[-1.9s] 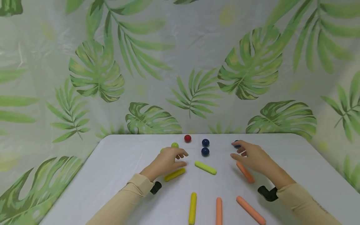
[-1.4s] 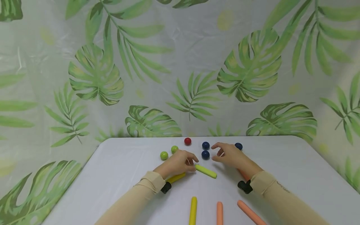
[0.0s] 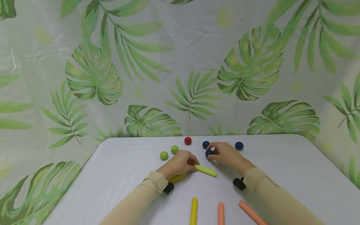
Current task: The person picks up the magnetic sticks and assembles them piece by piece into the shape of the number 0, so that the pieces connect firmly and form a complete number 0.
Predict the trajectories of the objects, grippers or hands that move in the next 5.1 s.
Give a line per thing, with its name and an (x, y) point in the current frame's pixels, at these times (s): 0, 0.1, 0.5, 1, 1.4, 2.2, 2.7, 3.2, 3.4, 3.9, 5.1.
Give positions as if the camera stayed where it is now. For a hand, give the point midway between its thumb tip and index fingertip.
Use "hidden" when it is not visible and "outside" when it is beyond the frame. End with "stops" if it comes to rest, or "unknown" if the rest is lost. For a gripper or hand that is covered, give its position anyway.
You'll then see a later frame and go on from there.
lime green magnetic stick: (205, 170) (205, 170) (204, 166) (206, 163) (208, 162) (210, 162) stops
dark blue magnetic ball: (209, 154) (212, 153) (221, 157) (226, 162) stops
left hand: (200, 167) (200, 167) (199, 165) (201, 162) (203, 161) (205, 162) (205, 159) (205, 146) (206, 144) (208, 143) (208, 148)
right hand: (210, 153) (211, 153) (221, 157) (227, 162) stops

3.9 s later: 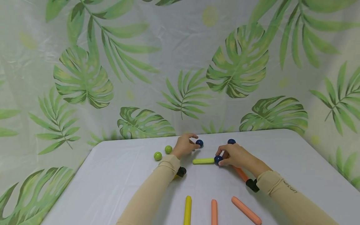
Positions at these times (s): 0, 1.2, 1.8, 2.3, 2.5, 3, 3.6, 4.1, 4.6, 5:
dark blue magnetic ball: (199, 144) (198, 148) (190, 153) (187, 159) (186, 161) (185, 161) stops
left hand: (201, 141) (201, 147) (194, 152) (191, 159) (190, 160) (189, 161) (188, 160) (187, 159) (185, 157) (179, 164)

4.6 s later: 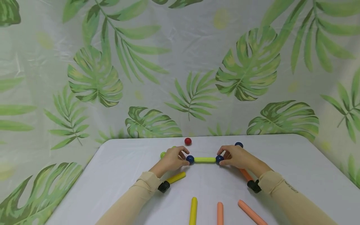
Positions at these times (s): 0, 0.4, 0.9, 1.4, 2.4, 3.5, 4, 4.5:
lime green magnetic stick: (205, 160) (205, 160) (205, 160) (205, 160) (198, 159) (197, 158) hidden hidden
yellow magnetic stick: (175, 178) (175, 178) (175, 178) (176, 180) (175, 180) (177, 179) (180, 177) (183, 175)
left hand: (191, 159) (186, 165) (179, 177) (178, 181) (178, 181) (179, 179) (183, 176) (186, 173)
right hand: (220, 159) (221, 159) (218, 157) (208, 155) (191, 159) stops

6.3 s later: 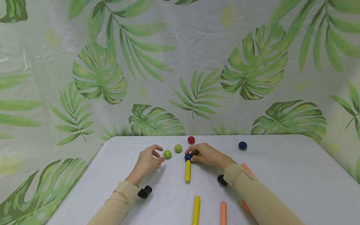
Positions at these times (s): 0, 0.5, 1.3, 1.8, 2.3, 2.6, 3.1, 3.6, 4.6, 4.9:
lime green magnetic ball: (168, 154) (168, 154) (168, 154) (168, 154) (168, 154) (168, 155) (169, 158) (174, 167) (182, 186) (183, 186)
left hand: (167, 154) (168, 152) (171, 153) (172, 153) (172, 153) (172, 153) (174, 158) (178, 167) (186, 186) (186, 186)

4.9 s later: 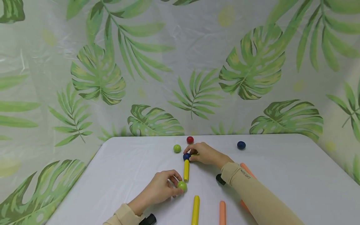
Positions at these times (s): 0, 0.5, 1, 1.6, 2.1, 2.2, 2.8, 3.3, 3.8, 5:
yellow magnetic stick: (196, 211) (196, 211) (196, 211) (196, 211) (196, 211) (196, 211) (196, 211) (196, 212) (197, 212) (203, 211)
right hand: (189, 156) (189, 156) (189, 156) (191, 154) (199, 175) (198, 182) (195, 197) (194, 200) (194, 200) (201, 203)

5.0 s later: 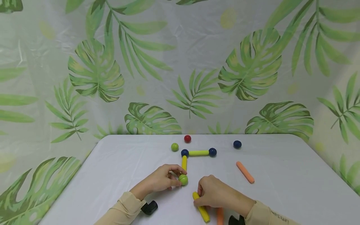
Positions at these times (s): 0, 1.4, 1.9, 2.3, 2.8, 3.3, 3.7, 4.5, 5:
yellow magnetic stick: (201, 207) (185, 202) (183, 201) stops
right hand: (199, 200) (186, 195) (185, 194) (184, 193) (185, 192) (185, 192) (196, 181) (232, 145) (235, 139)

